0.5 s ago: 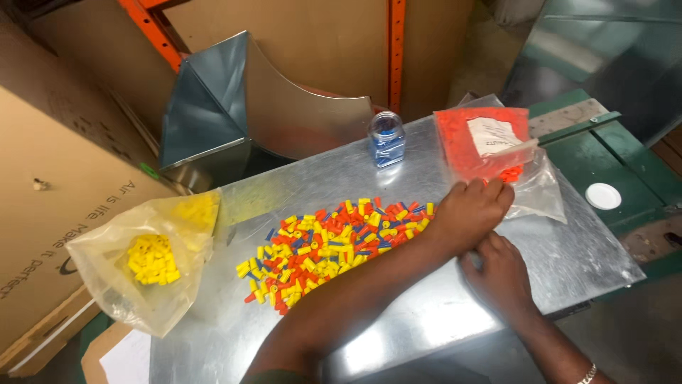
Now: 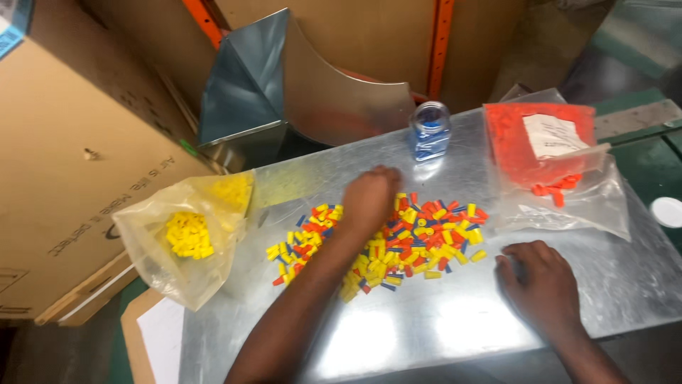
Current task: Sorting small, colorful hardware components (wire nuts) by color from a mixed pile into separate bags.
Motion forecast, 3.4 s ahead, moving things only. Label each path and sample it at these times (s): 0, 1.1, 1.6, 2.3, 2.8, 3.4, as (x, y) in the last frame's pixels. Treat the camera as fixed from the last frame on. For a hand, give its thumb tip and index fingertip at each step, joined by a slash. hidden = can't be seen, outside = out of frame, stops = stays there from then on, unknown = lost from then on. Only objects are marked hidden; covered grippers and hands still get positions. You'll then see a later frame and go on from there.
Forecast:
red-orange wire nut: hidden (391, 182) (555, 186) hidden hidden hidden
red-orange wire nut: hidden hidden hidden hidden (375, 181) (553, 195)
left hand: (400, 188)/(402, 189) (397, 181)/(397, 182) (528, 207)/(547, 193) (374, 188)/(372, 190) (373, 180)/(376, 182) (530, 212)/(543, 205)

